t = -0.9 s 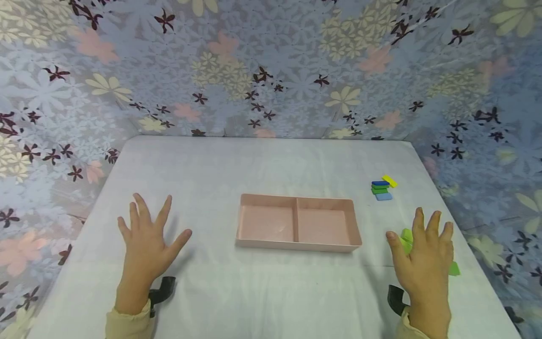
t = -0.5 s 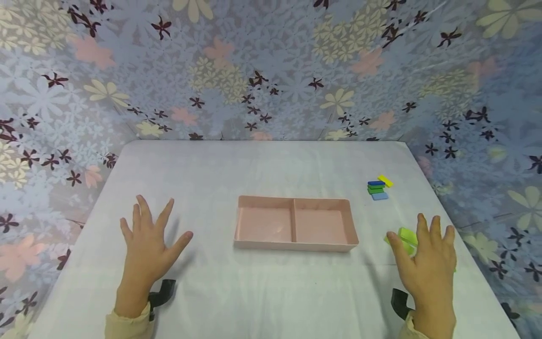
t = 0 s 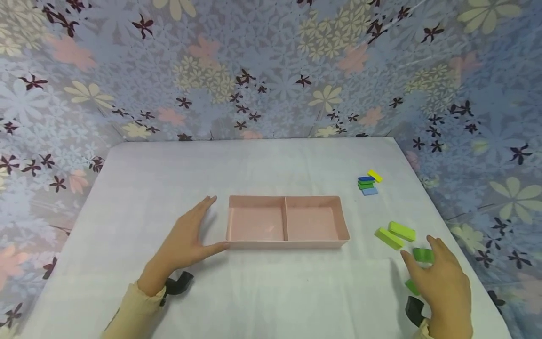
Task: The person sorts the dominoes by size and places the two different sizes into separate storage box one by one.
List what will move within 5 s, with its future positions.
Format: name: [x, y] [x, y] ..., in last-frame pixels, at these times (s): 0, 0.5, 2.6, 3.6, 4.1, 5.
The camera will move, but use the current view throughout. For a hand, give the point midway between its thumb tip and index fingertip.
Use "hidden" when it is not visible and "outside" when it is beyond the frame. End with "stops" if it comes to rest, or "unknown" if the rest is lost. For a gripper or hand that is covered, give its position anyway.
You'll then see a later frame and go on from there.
large green domino: [423, 255] [423, 255] [429, 255] [425, 240] [403, 223] [359, 214]
left hand: [229, 220] [244, 219] [243, 223] stops
right hand: [422, 241] [420, 251] [434, 250] [438, 237] [413, 222] [367, 211]

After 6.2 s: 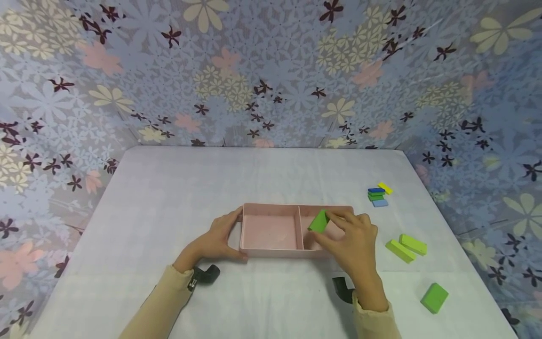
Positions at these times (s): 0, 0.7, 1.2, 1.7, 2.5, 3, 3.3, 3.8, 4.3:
large green domino: [318, 222] [287, 221] [276, 225] [266, 228] [254, 230] [249, 230] stops
right hand: [324, 223] [294, 221] [281, 226] [271, 229] [260, 234] stops

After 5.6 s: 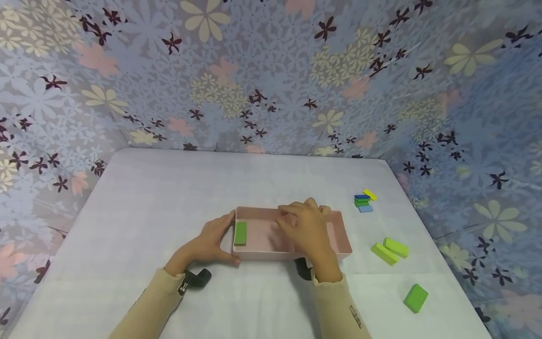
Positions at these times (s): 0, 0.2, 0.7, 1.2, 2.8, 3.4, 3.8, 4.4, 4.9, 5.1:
large green domino: [416, 298] [416, 298] [416, 298] [416, 298] [416, 298] [419, 295] [418, 294] [418, 292] [411, 280] [404, 273]
right hand: [284, 213] [308, 215] [353, 227] [383, 239] unknown

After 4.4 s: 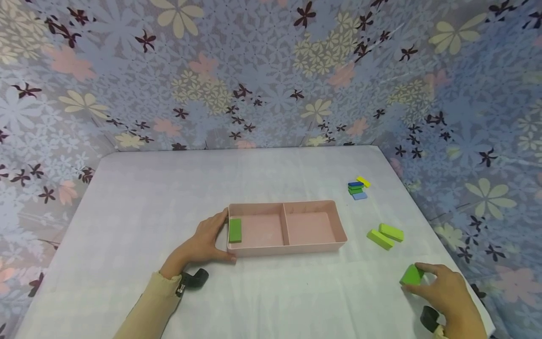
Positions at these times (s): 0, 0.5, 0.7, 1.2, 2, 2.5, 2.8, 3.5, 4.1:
large green domino: [412, 276] [404, 265] [397, 259] [390, 245] [372, 230] [357, 222] [345, 222] [312, 223] [281, 224]
right hand: [415, 275] [407, 263] [401, 257] [392, 244] [373, 228] [360, 222] [348, 220] [314, 221] [285, 226]

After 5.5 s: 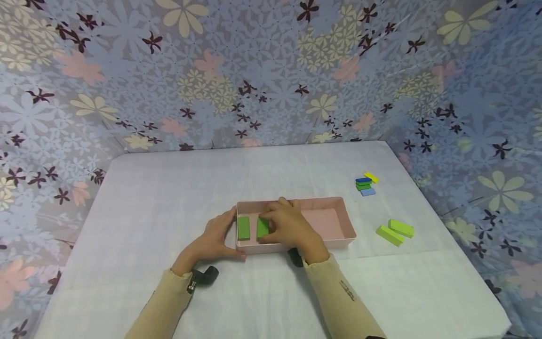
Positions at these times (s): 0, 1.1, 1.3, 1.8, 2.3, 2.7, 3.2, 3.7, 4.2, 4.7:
right hand: [265, 230] [259, 231] [259, 231] [258, 231] [260, 230] [281, 214] [341, 198] [382, 207] [401, 217] [412, 221]

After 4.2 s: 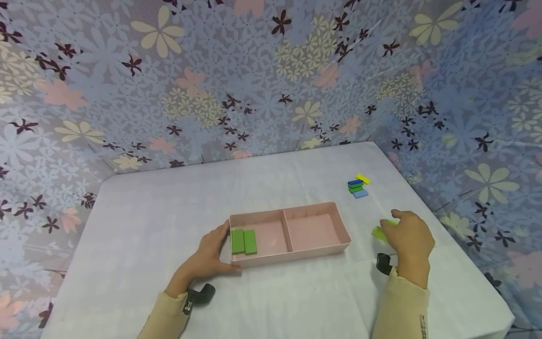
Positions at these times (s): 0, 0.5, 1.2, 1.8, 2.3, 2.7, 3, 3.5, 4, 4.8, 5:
large lime-green domino: [382, 234] [382, 234] [382, 234] [383, 236] [387, 233] [386, 233] [388, 236] [386, 243] [386, 243] [367, 217] [354, 211]
right hand: [392, 217] [404, 220] [403, 225] [394, 229] [391, 235] [391, 237] [392, 239] [392, 245] [391, 245] [370, 217] [360, 211]

